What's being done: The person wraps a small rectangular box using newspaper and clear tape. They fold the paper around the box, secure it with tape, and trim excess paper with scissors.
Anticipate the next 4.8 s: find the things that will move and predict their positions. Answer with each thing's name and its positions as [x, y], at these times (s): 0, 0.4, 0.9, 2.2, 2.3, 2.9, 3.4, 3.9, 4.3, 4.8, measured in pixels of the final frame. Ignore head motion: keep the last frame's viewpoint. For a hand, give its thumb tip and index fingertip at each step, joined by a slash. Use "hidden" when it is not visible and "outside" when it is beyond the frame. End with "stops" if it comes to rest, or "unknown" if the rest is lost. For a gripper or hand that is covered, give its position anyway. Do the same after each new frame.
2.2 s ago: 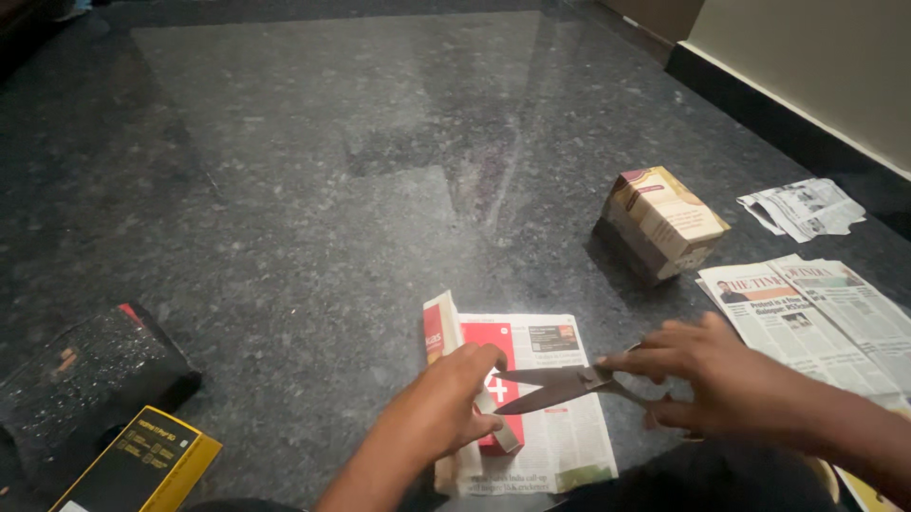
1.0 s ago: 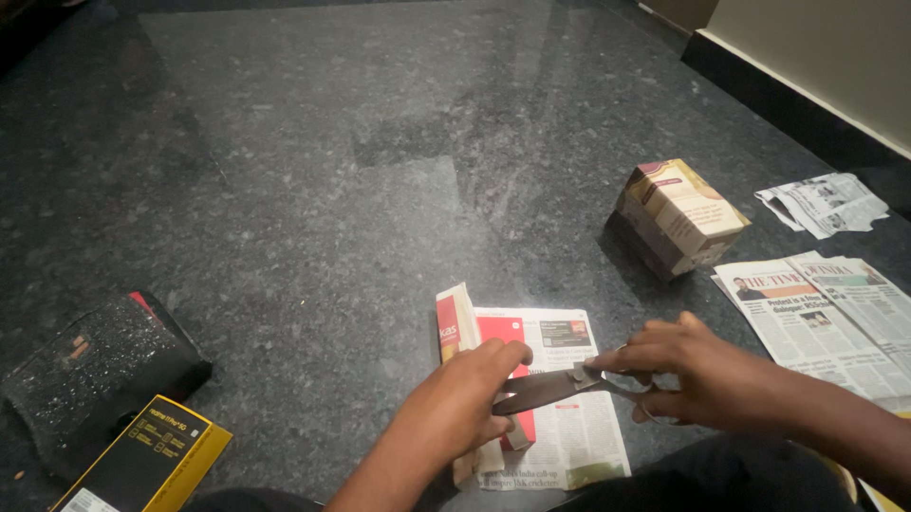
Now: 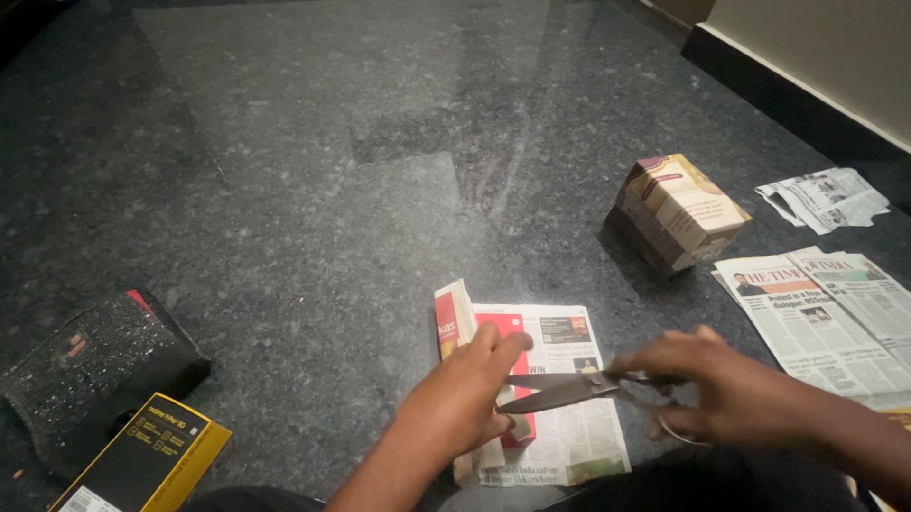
metal scissors: [598, 385] [695, 356] [678, 358] stops
clear tape roll: [507, 424] [509, 401] [512, 399] [691, 395] stops
small red box: [510, 370] [510, 370] [510, 370] [510, 370] [510, 370] [548, 336] [550, 334] [543, 321] hidden hidden
newspaper wrapping sheet: [549, 415] [552, 399] [558, 375] [548, 391] [550, 391] [514, 392] [518, 389] [516, 386] [521, 377] [513, 378]
left hand: [504, 428]/[524, 346] [513, 420]/[519, 327] [523, 410]/[514, 315] [497, 387]/[485, 324] [501, 391]/[495, 326] [497, 367]/[484, 323] [516, 382]/[490, 321] [506, 376]/[495, 316] [502, 371]/[492, 310] [494, 368]/[484, 308]
right hand: [663, 427]/[618, 376] [702, 393]/[713, 354] [522, 425]/[509, 420] [584, 389]/[602, 353] [575, 386]/[591, 348] [527, 382]/[543, 345] [519, 387]/[572, 319] [561, 317]/[559, 313] [555, 295]/[566, 273] [532, 343]/[552, 311]

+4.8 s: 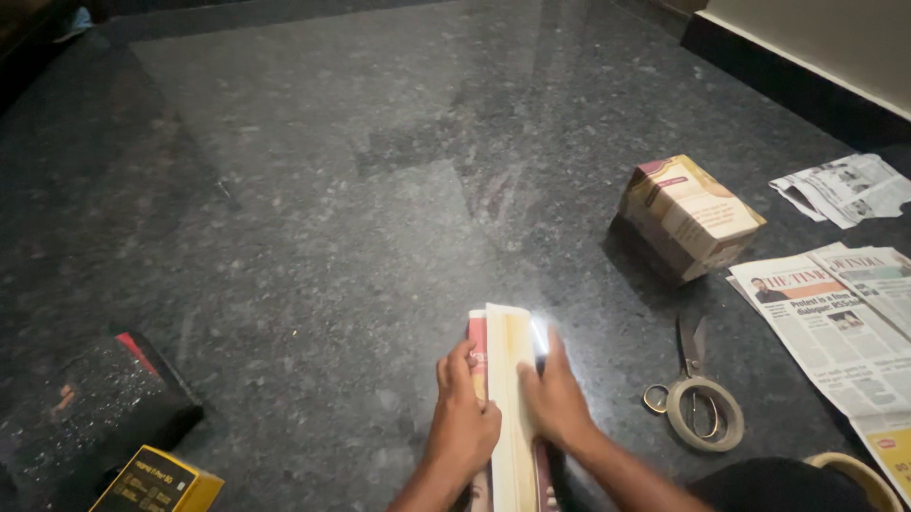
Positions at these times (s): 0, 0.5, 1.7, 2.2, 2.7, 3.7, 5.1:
small red box: hidden hidden hidden [516, 419] [513, 422] [522, 361] hidden
left hand: [484, 403]/[469, 338] [481, 397]/[442, 359] [488, 396]/[415, 344] [500, 398]/[420, 340] [506, 398]/[430, 338] [498, 397]/[424, 341] [495, 417]/[445, 340]
right hand: [527, 368]/[547, 331] [510, 404]/[548, 360] [490, 409]/[526, 405] [532, 394]/[546, 398] [534, 388]/[545, 401] [498, 421]/[491, 376] [536, 509]/[539, 475]

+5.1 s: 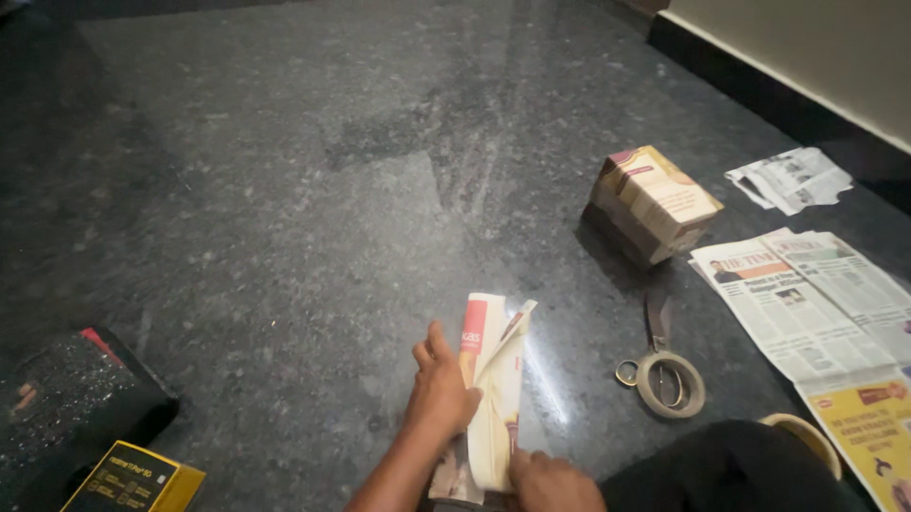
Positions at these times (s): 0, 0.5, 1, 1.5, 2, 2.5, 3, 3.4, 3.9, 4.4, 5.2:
newspaper wrapping sheet: [490, 398] [500, 416] [513, 421] [528, 416] [546, 416] [545, 421] [540, 426] [539, 429] [545, 429] [543, 421] [537, 413]
left hand: [479, 393]/[429, 322] [480, 413]/[441, 326] [488, 419]/[470, 322] [501, 421]/[477, 322] [515, 431]/[489, 331] [532, 440]/[504, 329] [516, 411]/[467, 334] [522, 425]/[461, 341] [528, 442]/[473, 336] [528, 439]/[480, 332] [521, 432]/[475, 327]
right hand: [518, 480]/[520, 449] [466, 511]/[476, 504] [579, 373]/[573, 374] [566, 334]/[569, 333] [554, 337]/[561, 322] [550, 386]/[539, 350] [543, 410]/[536, 398] [536, 409]/[531, 398] [525, 409]/[522, 395] [553, 357]/[560, 338] [512, 483]/[512, 451]

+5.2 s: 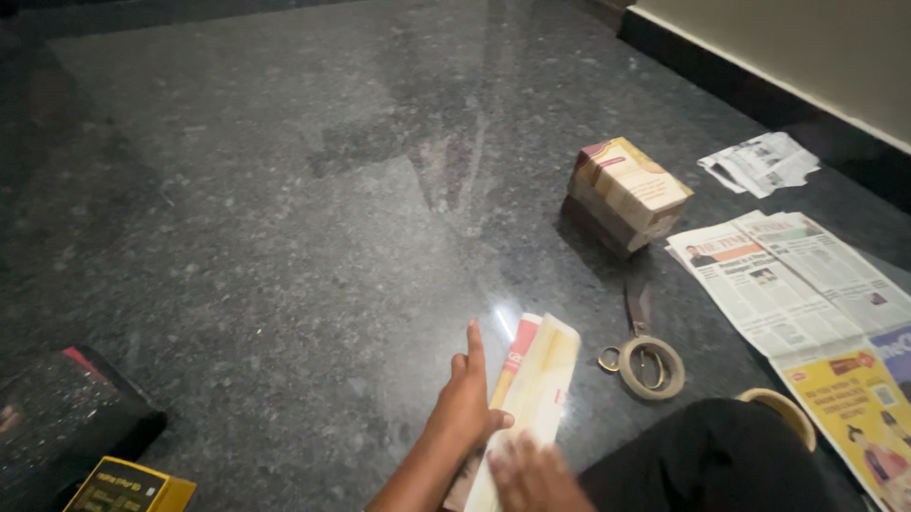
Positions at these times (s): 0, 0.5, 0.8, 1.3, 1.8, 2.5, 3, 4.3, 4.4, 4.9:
newspaper wrapping sheet: [524, 405] [512, 407] [509, 413] [511, 419] [513, 423] [511, 424] stops
left hand: [508, 424]/[462, 324] [496, 419]/[456, 321] [500, 419]/[466, 322] [498, 416]/[466, 324] [497, 417]/[458, 325] [491, 416]/[463, 340] stops
right hand: [503, 474]/[501, 443] [523, 432]/[513, 414] [521, 407]/[510, 359] [516, 359]/[507, 344] [510, 363]/[509, 365] [505, 391]/[509, 390] [503, 393]/[504, 391] [492, 398]/[509, 332] [487, 402]/[507, 331] [497, 389]/[514, 338]

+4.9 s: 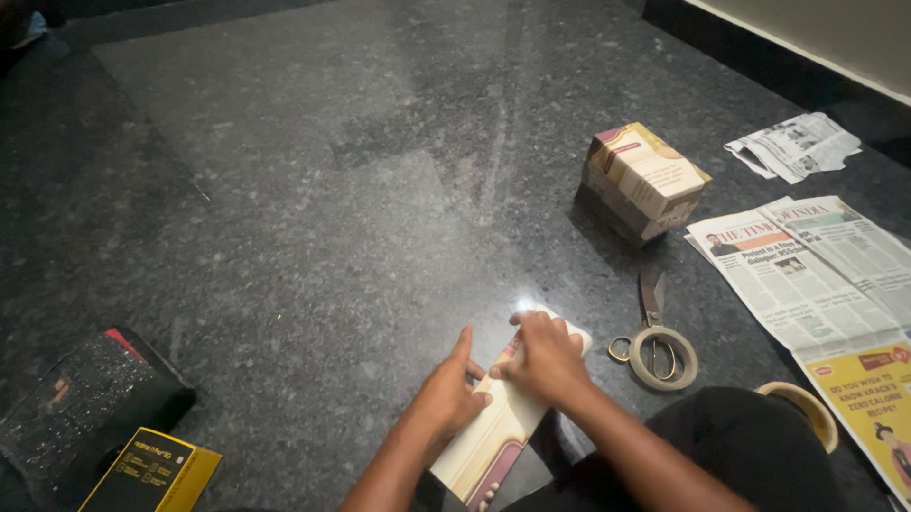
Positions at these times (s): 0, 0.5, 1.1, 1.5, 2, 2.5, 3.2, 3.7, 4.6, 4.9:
small red box: hidden hidden hidden hidden [517, 307] [540, 310] [515, 370] [508, 340] [494, 331] [492, 333]
newspaper wrapping sheet: [504, 412] [502, 412] [513, 403] [505, 393] [519, 339] [525, 331] [519, 388] [509, 367] [499, 356] [500, 357]
left hand: [484, 399]/[465, 328] [484, 401]/[464, 329] [510, 394]/[493, 385] [505, 372]/[491, 361] [504, 374]/[483, 308] [428, 338]/[481, 365] [451, 359]/[465, 367] [461, 340]/[494, 352] [488, 405]/[474, 348] [505, 380]/[485, 326]
right hand: [497, 374]/[516, 323] [493, 381]/[516, 332] [525, 398]/[521, 401] [520, 377]/[515, 389] [524, 367]/[538, 306] [536, 363]/[537, 316] [523, 398]/[513, 356] [529, 393]/[525, 331] [522, 377]/[516, 308] [513, 394]/[506, 362]

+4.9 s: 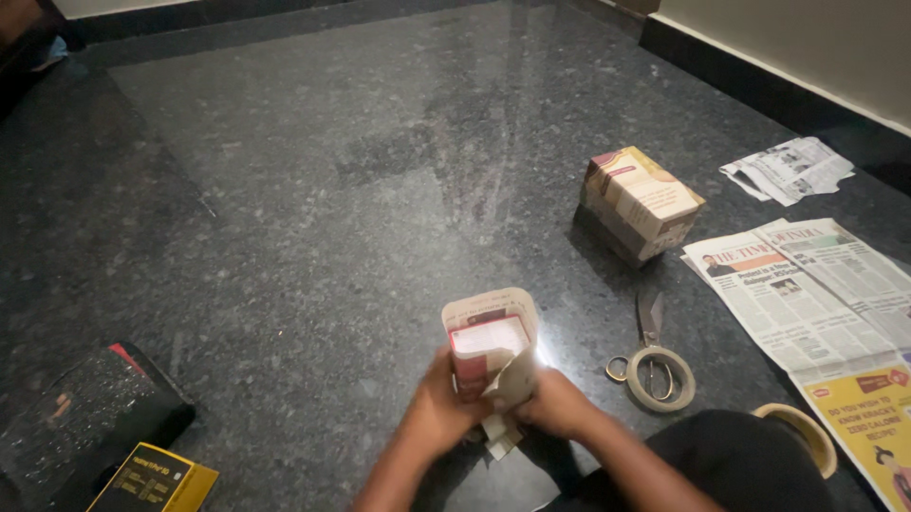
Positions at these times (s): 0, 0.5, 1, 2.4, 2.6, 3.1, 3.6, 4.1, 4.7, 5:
small red box: [487, 353] [486, 326] stops
newspaper wrapping sheet: [495, 377] [491, 369] [486, 365] [481, 360] [480, 363] [480, 361] [478, 361] [471, 362] [487, 364] [495, 368]
left hand: [499, 401]/[480, 346] [477, 358]/[460, 330] [464, 345]/[454, 333] [455, 345]/[443, 326] [448, 346]/[444, 331] [462, 357]/[428, 339] [437, 341]/[412, 305] [424, 324]/[400, 305] [461, 361]/[440, 334] [464, 363]/[448, 333]
right hand: [508, 414]/[502, 382] [509, 377]/[509, 328] [504, 335]/[496, 328] [470, 400]/[467, 354] [470, 400]/[466, 352] [473, 409]/[471, 350] [486, 421]/[472, 360] [484, 415]/[471, 360] [514, 401]/[517, 350] [523, 344]/[520, 334]

